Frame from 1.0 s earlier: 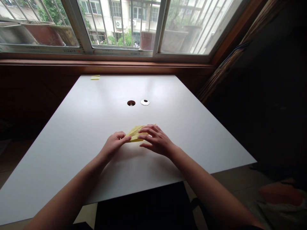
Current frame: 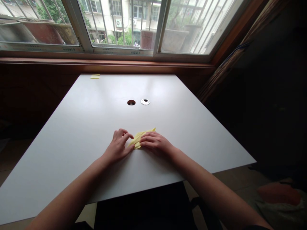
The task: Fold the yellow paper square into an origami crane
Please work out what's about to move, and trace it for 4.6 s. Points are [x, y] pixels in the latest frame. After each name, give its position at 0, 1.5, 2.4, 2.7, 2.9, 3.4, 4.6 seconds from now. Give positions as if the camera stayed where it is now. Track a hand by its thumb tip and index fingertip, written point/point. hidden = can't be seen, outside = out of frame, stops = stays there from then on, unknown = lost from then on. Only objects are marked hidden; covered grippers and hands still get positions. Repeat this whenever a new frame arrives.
left hand: [134, 145]/[134, 140] [131, 147]/[131, 150] [127, 150]/[130, 149] [126, 152]/[131, 151] [131, 152]/[129, 152] [130, 146]/[129, 149] [129, 146]/[129, 146]
right hand: [144, 145]/[140, 147] [140, 143]/[141, 143] stops

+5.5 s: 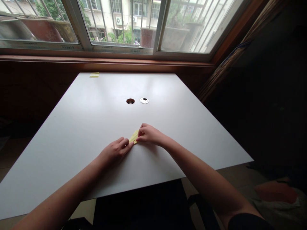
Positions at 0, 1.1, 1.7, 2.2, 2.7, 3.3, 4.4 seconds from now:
right hand: [137, 140]/[140, 139] [141, 137]/[143, 137] [141, 137]/[142, 136] [149, 138]/[145, 136] [141, 155]/[137, 142] [147, 151]/[144, 138] [142, 151]/[136, 142]

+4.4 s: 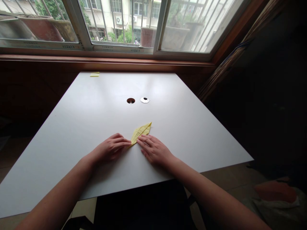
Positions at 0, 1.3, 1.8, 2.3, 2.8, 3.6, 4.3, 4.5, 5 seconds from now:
left hand: [124, 148]/[133, 145] [127, 150]/[137, 148] [125, 151]/[133, 152] [127, 150]/[138, 148] [126, 152]/[134, 151] stops
right hand: [143, 150]/[136, 141] [143, 150]/[136, 143] [144, 150]/[136, 143] [143, 150]/[136, 143] [144, 150]/[137, 143] [141, 156]/[134, 148] [148, 144]/[142, 137] [149, 142]/[143, 135] [152, 137]/[147, 131]

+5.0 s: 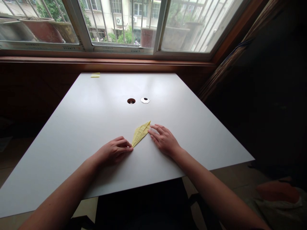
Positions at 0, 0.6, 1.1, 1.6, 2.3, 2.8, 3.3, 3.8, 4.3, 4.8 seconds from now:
folded yellow origami paper: [141, 134] [138, 141] [137, 141] [137, 141] [137, 142] [137, 143] [136, 143] [139, 142] [136, 142] [134, 144]
left hand: [127, 152]/[136, 151] [125, 150]/[133, 150] [131, 144]/[131, 142] [131, 143]/[130, 142] [132, 144]/[131, 142] [132, 144]/[132, 142] [132, 142]/[131, 143] [130, 143]/[129, 145] [130, 143]/[130, 145] [127, 144]/[129, 145]
right hand: [153, 137]/[148, 131] [140, 139]/[138, 138] [139, 140]/[135, 134] [137, 137]/[136, 137] [138, 140]/[137, 137] [138, 141]/[137, 138] [136, 141]/[136, 141] [142, 137]/[141, 139] [139, 143]/[135, 140] [140, 142]/[134, 141]

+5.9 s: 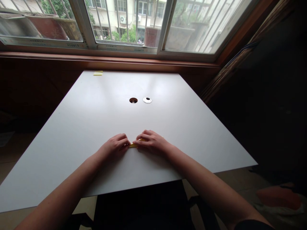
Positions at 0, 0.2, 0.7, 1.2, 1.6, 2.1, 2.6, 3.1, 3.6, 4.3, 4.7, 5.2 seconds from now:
left hand: [128, 146]/[130, 146] [125, 144]/[129, 144] [128, 145]/[129, 146] [126, 145]/[127, 147] [129, 147]/[133, 143] [128, 148]/[136, 145] [131, 156]/[135, 147] [128, 157]/[135, 148] [128, 150]/[132, 147] [128, 150]/[133, 146] [127, 151]/[133, 147] [125, 152]/[131, 147]
right hand: [139, 147]/[133, 143] [139, 146]/[134, 144] [139, 146]/[134, 143] [140, 141]/[136, 142] [140, 142]/[137, 142] [141, 144]/[136, 142] [140, 145]/[135, 142] [143, 147]/[134, 144] stops

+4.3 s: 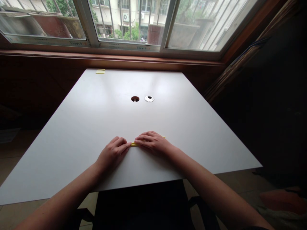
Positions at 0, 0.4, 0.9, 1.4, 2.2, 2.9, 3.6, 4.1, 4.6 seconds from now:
folded yellow origami paper: [134, 144] [135, 144] [135, 144] [135, 145] [135, 144] [139, 143] [141, 143] [141, 143] [143, 141]
left hand: [128, 148]/[133, 144] [127, 149]/[133, 145] [126, 150]/[132, 145] [126, 150]/[131, 146] [127, 150]/[132, 145] [129, 150]/[133, 146] [137, 145]/[140, 142] stops
right hand: [142, 146]/[135, 142] [143, 145]/[135, 143] [143, 145]/[135, 143] [143, 145]/[135, 143] [142, 145]/[135, 143] [145, 144]/[140, 141] [145, 145]/[140, 140] [145, 145]/[141, 142] [149, 144]/[143, 139]

